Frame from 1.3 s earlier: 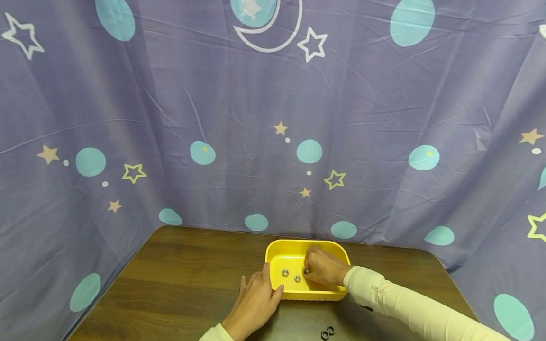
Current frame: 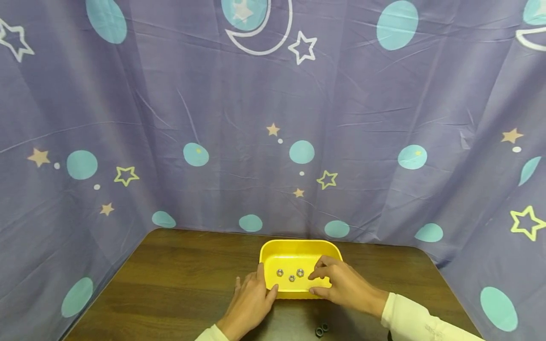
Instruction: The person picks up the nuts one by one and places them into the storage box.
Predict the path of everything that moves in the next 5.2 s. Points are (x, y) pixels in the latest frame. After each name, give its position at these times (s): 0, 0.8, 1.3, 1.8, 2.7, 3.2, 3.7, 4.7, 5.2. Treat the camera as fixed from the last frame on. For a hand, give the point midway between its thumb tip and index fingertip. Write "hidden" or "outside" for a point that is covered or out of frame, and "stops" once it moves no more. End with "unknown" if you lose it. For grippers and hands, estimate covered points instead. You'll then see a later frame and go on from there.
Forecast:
black hex nut: (324, 328) (324, 328) (324, 328) (324, 328) (326, 325) (328, 327) (334, 328) (343, 296) (341, 282)
right hand: (302, 286) (323, 315) (325, 326) (321, 324) (318, 329) (321, 330) (328, 331) (335, 300) (335, 285)

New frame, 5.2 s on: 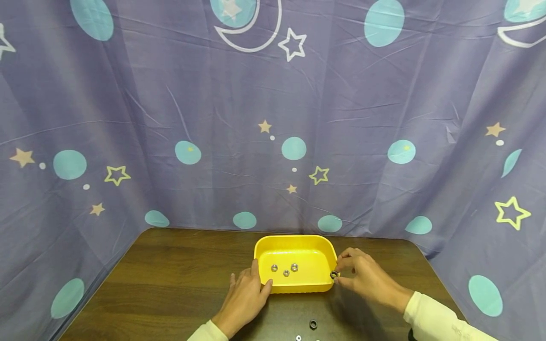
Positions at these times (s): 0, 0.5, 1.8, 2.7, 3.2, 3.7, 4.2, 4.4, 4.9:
black hex nut: (334, 276) (329, 266) (313, 258) (301, 253) (290, 254) (286, 262) stops
right hand: (328, 279) (324, 269) (308, 260) (295, 255) (285, 257) (281, 266) (281, 268) (282, 267) (294, 270)

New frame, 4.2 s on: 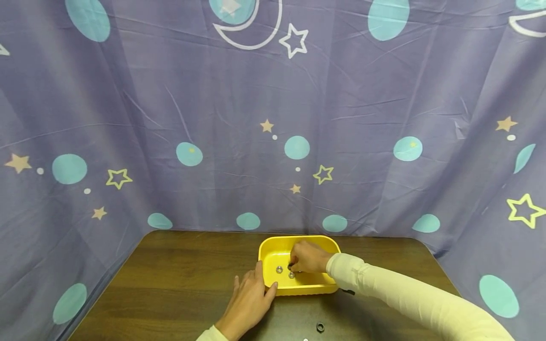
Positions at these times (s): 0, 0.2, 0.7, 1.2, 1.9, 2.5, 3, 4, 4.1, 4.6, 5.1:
right hand: (286, 270) (287, 269) (299, 273) (304, 276) (316, 294) (320, 311) (320, 320) (317, 329) (317, 329) (313, 328) (310, 330)

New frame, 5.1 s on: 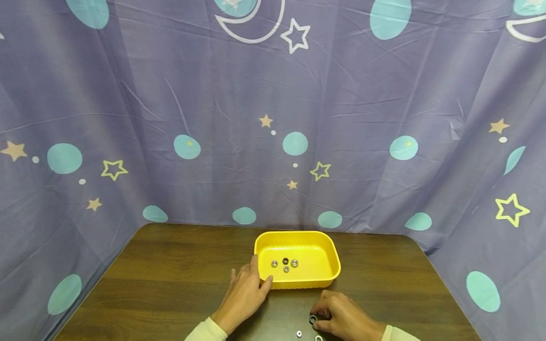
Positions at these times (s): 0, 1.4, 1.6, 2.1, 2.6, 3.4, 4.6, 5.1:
black hex nut: (313, 319) (325, 313) (327, 310) (331, 300) (334, 293) (329, 281) (319, 272) (313, 266)
right hand: (304, 323) (316, 318) (318, 314) (323, 302) (325, 296) (320, 283) (313, 274) (307, 269)

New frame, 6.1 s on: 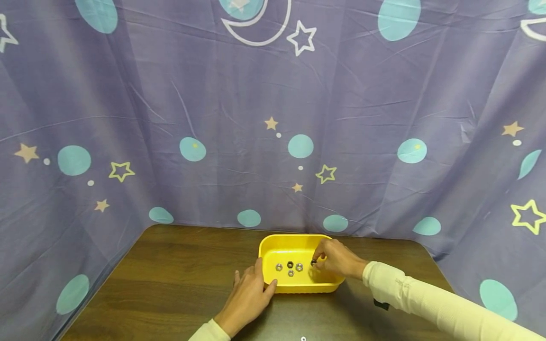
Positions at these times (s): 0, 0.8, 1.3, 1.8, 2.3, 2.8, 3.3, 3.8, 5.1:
right hand: (308, 265) (303, 264) (300, 266) (299, 268) (298, 271) (300, 266) (300, 264) (304, 267) (311, 295)

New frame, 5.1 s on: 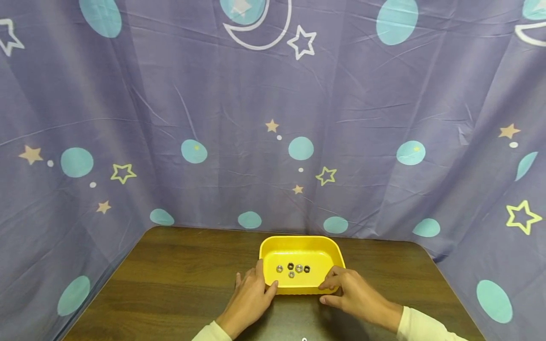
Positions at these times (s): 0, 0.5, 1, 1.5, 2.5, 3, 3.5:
right hand: (312, 296) (316, 306) (319, 324) (321, 340) outside stops

